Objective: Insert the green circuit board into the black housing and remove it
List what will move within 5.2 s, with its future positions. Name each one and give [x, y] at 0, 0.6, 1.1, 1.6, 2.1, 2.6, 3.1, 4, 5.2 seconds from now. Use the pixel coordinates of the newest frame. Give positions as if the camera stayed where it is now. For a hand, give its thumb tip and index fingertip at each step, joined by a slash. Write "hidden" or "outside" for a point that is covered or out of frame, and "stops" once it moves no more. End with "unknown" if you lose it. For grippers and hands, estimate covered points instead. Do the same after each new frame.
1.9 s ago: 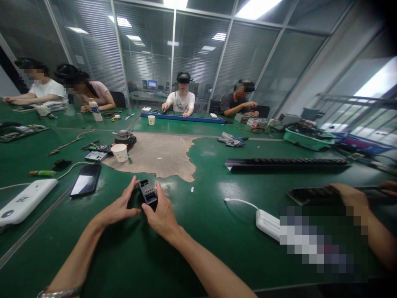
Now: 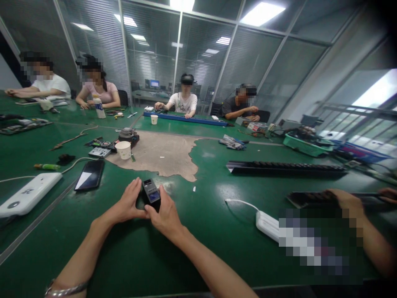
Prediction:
black plastic housing: [151, 193] [175, 186] [177, 188] [166, 184] [151, 193] [156, 188] [176, 187] [159, 185] [153, 192]
left hand: [148, 213]/[141, 179] [150, 214]/[145, 180] [153, 210]/[148, 179] [150, 211]/[144, 178] [137, 200]/[137, 173] [142, 203]/[140, 175] [152, 209]/[143, 176] [153, 210]/[144, 177] [146, 196]/[139, 170]
right hand: [149, 207]/[160, 183] [174, 194]/[186, 176] [174, 199]/[186, 180] [166, 193]/[178, 174] [150, 204]/[160, 180] [153, 197]/[167, 176] [174, 196]/[186, 179] [157, 194]/[168, 173] [148, 206]/[164, 181]

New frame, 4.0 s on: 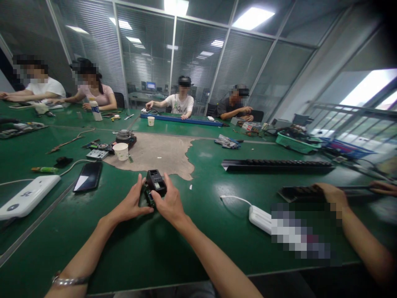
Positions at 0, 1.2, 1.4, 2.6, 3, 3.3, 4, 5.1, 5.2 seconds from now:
black plastic housing: [156, 183] [151, 191] [151, 190] [171, 187] [157, 186] [152, 186] [155, 186] [170, 184] [165, 182]
left hand: [151, 207]/[142, 176] [144, 195]/[137, 170] [144, 201]/[139, 173] [152, 206]/[142, 174] stops
right hand: [154, 192]/[165, 172] [147, 204]/[162, 179] [149, 202]/[159, 180] [169, 197]/[179, 179] [155, 195]/[166, 174] [149, 196]/[160, 174] [153, 197]/[163, 176] [169, 193]/[178, 176] [163, 192]/[173, 174]

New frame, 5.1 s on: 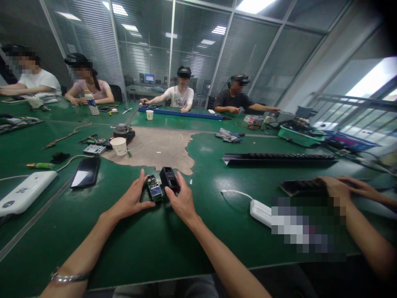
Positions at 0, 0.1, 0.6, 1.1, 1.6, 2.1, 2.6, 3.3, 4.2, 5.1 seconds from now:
black plastic housing: [169, 180] [164, 178] [151, 186] [152, 187] [154, 190] [161, 180] [176, 185] [163, 178] [152, 190] [181, 180]
right hand: [168, 188]/[177, 171] [162, 187]/[172, 169] [149, 197]/[159, 174] [150, 197]/[158, 175] [155, 196]/[164, 175] [163, 189]/[175, 170] [174, 196]/[186, 177] [161, 189]/[172, 170] [148, 202]/[156, 179] [179, 188]/[187, 172]

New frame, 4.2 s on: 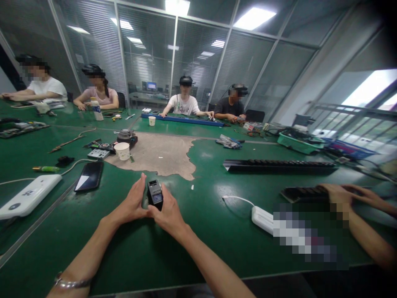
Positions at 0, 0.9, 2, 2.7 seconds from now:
black plastic housing: [155, 194] [183, 185] [161, 184] [156, 186]
left hand: [154, 211]/[145, 176] [160, 207]/[151, 172] [158, 206]/[147, 174] [151, 195]/[136, 169]
right hand: [151, 207]/[160, 183] [181, 192]/[189, 177] [158, 193]/[167, 174] [154, 199]/[161, 182]

